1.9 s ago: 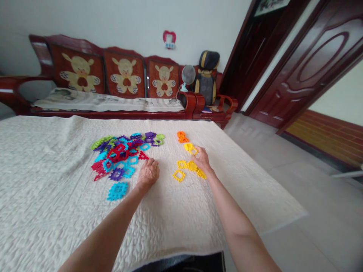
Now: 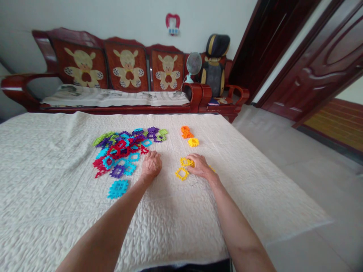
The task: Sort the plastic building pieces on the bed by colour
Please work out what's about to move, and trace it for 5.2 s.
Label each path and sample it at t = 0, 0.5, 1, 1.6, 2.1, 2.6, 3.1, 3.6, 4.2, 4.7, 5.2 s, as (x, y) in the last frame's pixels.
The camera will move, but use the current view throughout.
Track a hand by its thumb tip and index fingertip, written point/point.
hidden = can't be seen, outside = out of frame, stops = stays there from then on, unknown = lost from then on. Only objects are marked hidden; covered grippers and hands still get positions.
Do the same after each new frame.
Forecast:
yellow square frame piece: (185, 162) (197, 152) (207, 152) (207, 156) (198, 144) (197, 144) (208, 141) (204, 151) (205, 146) (205, 140) (207, 153)
right hand: (190, 167)/(185, 160) (199, 157)/(197, 150) (210, 152)/(206, 152) (206, 160)/(206, 154) (195, 147)/(201, 140) (194, 147)/(199, 142) (206, 144)/(205, 141) (206, 148)/(204, 151) (205, 151)/(203, 142) (204, 145)/(205, 137) (208, 158)/(206, 152)

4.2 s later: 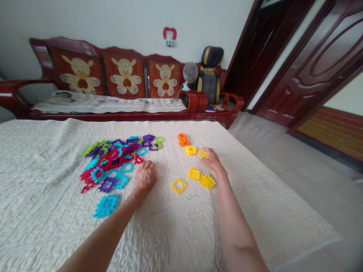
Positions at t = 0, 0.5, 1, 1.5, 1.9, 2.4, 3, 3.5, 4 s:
yellow square frame piece: (202, 154) (202, 148) (205, 162) (191, 148) stops
yellow patterned square piece: (195, 174) (195, 174) (195, 174) (195, 174) (195, 174) (195, 174) (195, 173) (199, 159) (199, 159)
right hand: (203, 159)/(200, 149) (201, 153)/(202, 144) (206, 166)/(203, 160) (194, 153)/(190, 145) (191, 156)/(186, 144) (191, 156)/(184, 145) (196, 179)/(190, 172) (201, 160)/(195, 158) (196, 162)/(198, 156)

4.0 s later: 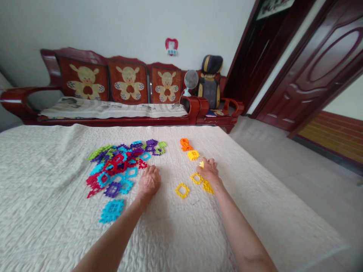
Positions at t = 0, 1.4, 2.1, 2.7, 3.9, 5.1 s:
yellow patterned square piece: (202, 164) (195, 157) stops
yellow square frame piece: (197, 178) (197, 178) (197, 178) (197, 178) (201, 169) (202, 168)
right hand: (199, 167)/(201, 161) (194, 161)/(199, 152) (193, 161)/(199, 152) (195, 160)/(197, 155) (204, 169)/(198, 169) (201, 172)/(203, 165)

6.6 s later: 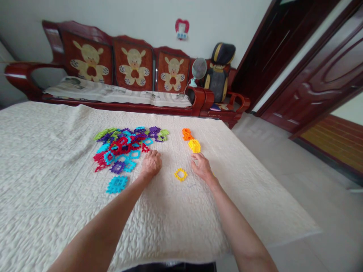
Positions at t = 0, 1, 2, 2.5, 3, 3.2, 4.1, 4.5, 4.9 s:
yellow square frame piece: (181, 175) (200, 158) (198, 148) stops
yellow solid square piece: (205, 174) (205, 174) (205, 174) (205, 174) (208, 174) (208, 174) (197, 160) (200, 161) (200, 158)
right hand: (192, 162)/(190, 157) (199, 162)/(199, 153) (195, 152)/(201, 146) (195, 149)/(203, 143) (205, 178)/(204, 167) (207, 181)/(205, 169) (201, 159)/(196, 155) (202, 158)/(202, 155) (196, 162)/(201, 156)

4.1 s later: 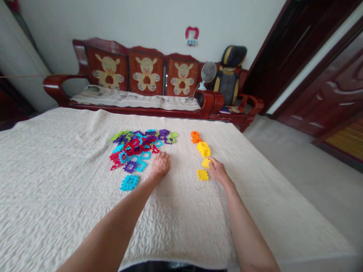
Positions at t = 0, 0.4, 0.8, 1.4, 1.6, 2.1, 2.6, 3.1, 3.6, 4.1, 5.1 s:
yellow solid square piece: (206, 162) (209, 164) (209, 162) (208, 152) (208, 152) (209, 152) (212, 152) (208, 152) (206, 151) (206, 151) hidden
yellow solid square piece: (203, 175) (203, 175) (203, 175) (203, 175) (203, 175) (203, 175) (203, 175) (203, 175) (203, 175) (203, 175) (209, 158)
right hand: (210, 162)/(205, 158) (211, 161)/(212, 158) (205, 165)/(210, 160) (205, 156)/(211, 147) (205, 156)/(211, 147) (206, 156)/(212, 148) (209, 156)/(217, 148) (205, 156)/(212, 148) (212, 157)/(215, 152) (200, 179)/(202, 172) (207, 162)/(209, 156)

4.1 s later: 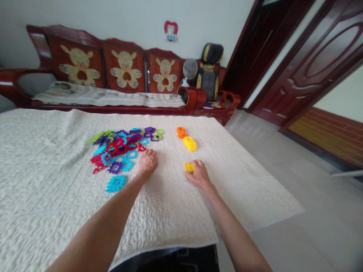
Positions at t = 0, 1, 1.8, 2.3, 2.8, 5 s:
yellow solid square piece: (189, 167) (194, 151) (193, 146) stops
pile of multicoloured plastic pieces: (119, 148) (119, 148) (119, 148) (119, 148) (119, 148) (131, 148)
left hand: (155, 156)/(156, 158) (154, 156)/(157, 157) (154, 156)/(157, 157) (155, 157)/(158, 157) (153, 149)/(152, 145) (135, 148)/(132, 145)
right hand: (187, 171)/(189, 164) (192, 154)/(194, 149) (190, 148)/(198, 142) (193, 157)/(193, 153) (179, 158)/(179, 154) (178, 158)/(179, 155)

